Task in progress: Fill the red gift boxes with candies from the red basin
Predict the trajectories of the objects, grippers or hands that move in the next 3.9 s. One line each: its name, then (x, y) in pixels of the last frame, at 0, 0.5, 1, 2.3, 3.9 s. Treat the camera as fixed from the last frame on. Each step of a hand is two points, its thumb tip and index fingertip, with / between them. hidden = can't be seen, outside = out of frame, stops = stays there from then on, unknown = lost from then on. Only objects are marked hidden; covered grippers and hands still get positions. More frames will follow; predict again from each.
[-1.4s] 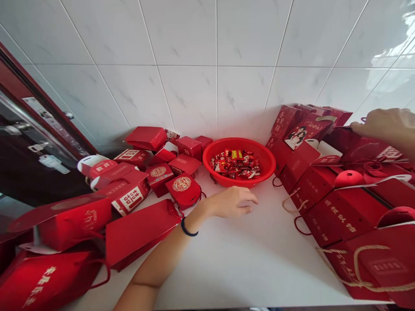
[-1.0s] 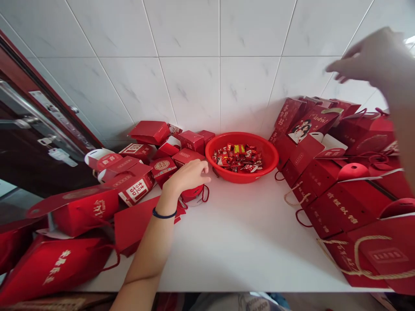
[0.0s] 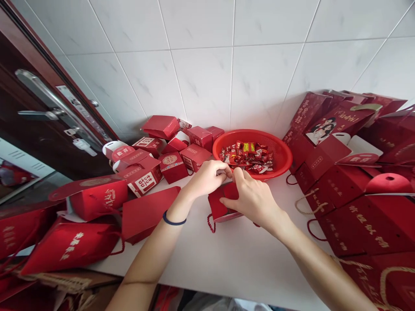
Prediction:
small red gift box with round gold emblem and cord handles: (225, 203) (234, 214) (237, 219) (244, 205) (244, 205)
left hand: (223, 176)/(231, 179) (235, 187)/(240, 191) (230, 205)/(237, 191) (241, 169)/(243, 171) unknown
right hand: (224, 200)/(230, 183) (246, 202)/(241, 196) (246, 221)/(246, 203) (267, 139)/(268, 141) (281, 139)/(281, 140)

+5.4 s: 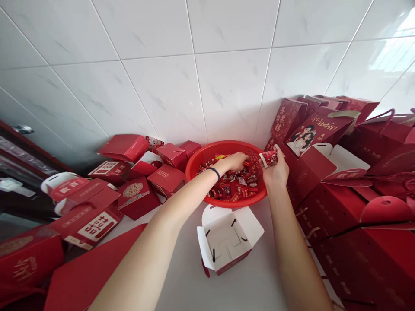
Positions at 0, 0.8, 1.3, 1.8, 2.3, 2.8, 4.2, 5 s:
left hand: (241, 167)/(250, 164) (243, 162)/(243, 167) (235, 195)/(245, 193) (218, 191)/(224, 193) (210, 183)/(217, 184) (211, 196)/(207, 188) (216, 178)/(215, 173) (210, 176)/(212, 173)
right hand: (277, 148)/(274, 147) (270, 153)/(270, 149) (268, 152)/(268, 150) (268, 153)/(268, 149) (268, 153)/(268, 149) (268, 153)/(268, 148) (266, 153)/(265, 149) (265, 153)/(265, 148)

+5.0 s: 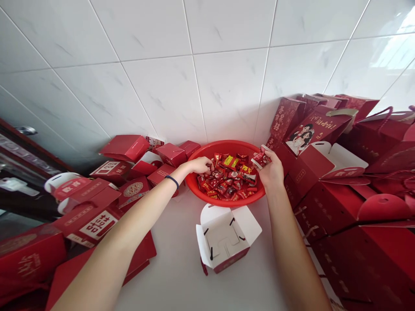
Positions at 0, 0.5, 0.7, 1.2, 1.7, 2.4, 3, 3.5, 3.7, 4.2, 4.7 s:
handful of small red wrapped candies: hidden hidden hidden hidden hidden (211, 158) (211, 161) (210, 159) (211, 162) (212, 173) (212, 167)
left hand: (210, 175)/(212, 172) (210, 178)/(216, 176) (207, 174)/(214, 173) (203, 182)/(210, 182) (211, 190)/(222, 190) (215, 163)/(214, 163) (222, 162)/(216, 164) (213, 166)/(213, 164) (211, 170)/(215, 170) (207, 181)/(218, 176) (217, 174)/(216, 174)

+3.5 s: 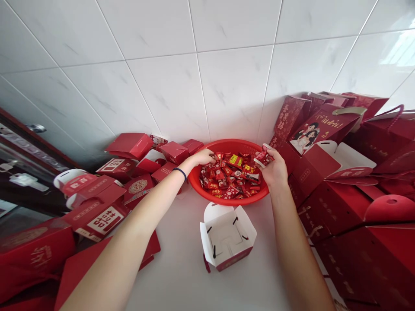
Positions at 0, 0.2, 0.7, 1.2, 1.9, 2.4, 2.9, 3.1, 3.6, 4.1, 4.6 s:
bunch of red-and-white wrapped candies: (263, 157) (263, 157) (263, 157) (262, 158) (237, 189) (244, 196) (253, 187) (256, 185) (241, 202) (225, 249) (225, 249)
handful of small red wrapped candies: (213, 158) (213, 161) (214, 171) (215, 165) (202, 180) (214, 198) (228, 209) (224, 245) stops
left hand: (215, 165)/(216, 163) (213, 168)/(218, 169) (210, 179)/(220, 175) (219, 172)/(219, 173) (218, 189)/(211, 182) (223, 213)/(225, 210) (245, 226)/(246, 224) (243, 226)/(245, 222) (217, 239)/(228, 215) (194, 246)/(209, 221) (206, 246)/(206, 240)
right hand: (266, 150)/(265, 146) (266, 151)/(265, 146) (266, 150)/(265, 146) (264, 151)/(264, 146) (228, 183)/(226, 185) (237, 190)/(236, 189) (243, 184)/(243, 183) (248, 182)/(246, 181) (232, 203)/(233, 196) (224, 220)/(214, 218) (240, 264)/(229, 226)

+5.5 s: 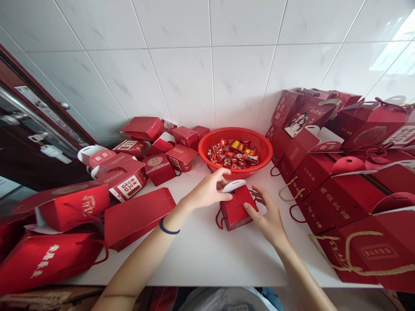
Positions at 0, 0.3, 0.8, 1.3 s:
left hand: (235, 197)/(234, 178) (240, 211)/(234, 204) (238, 208)/(235, 201) (243, 184)/(245, 167)
right hand: (246, 201)/(249, 186) (243, 202)/(244, 187) (256, 193)/(266, 203) (259, 186)/(257, 184)

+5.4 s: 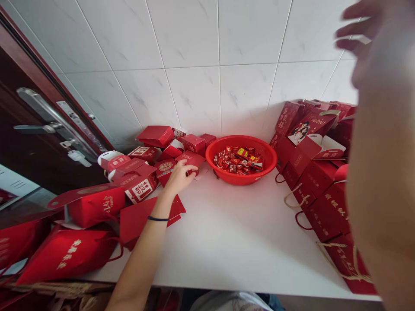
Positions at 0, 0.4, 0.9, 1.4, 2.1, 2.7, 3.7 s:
small pinkish-red gift box with rounded flaps: (191, 162) (188, 160) (194, 167) (226, 208) (229, 210) (228, 204) (228, 204)
left hand: (193, 172)/(197, 169) (202, 170)/(200, 160) (185, 148)/(183, 148) (223, 195)/(234, 182) (218, 199)/(228, 182) (220, 179)/(224, 172) (234, 154)/(234, 153)
right hand: (362, 7)/(343, 17) (224, 161)/(225, 164) (230, 167)/(227, 168) (231, 199)/(237, 204) (254, 203)/(251, 193) (248, 162)/(247, 161) (239, 158)/(234, 149)

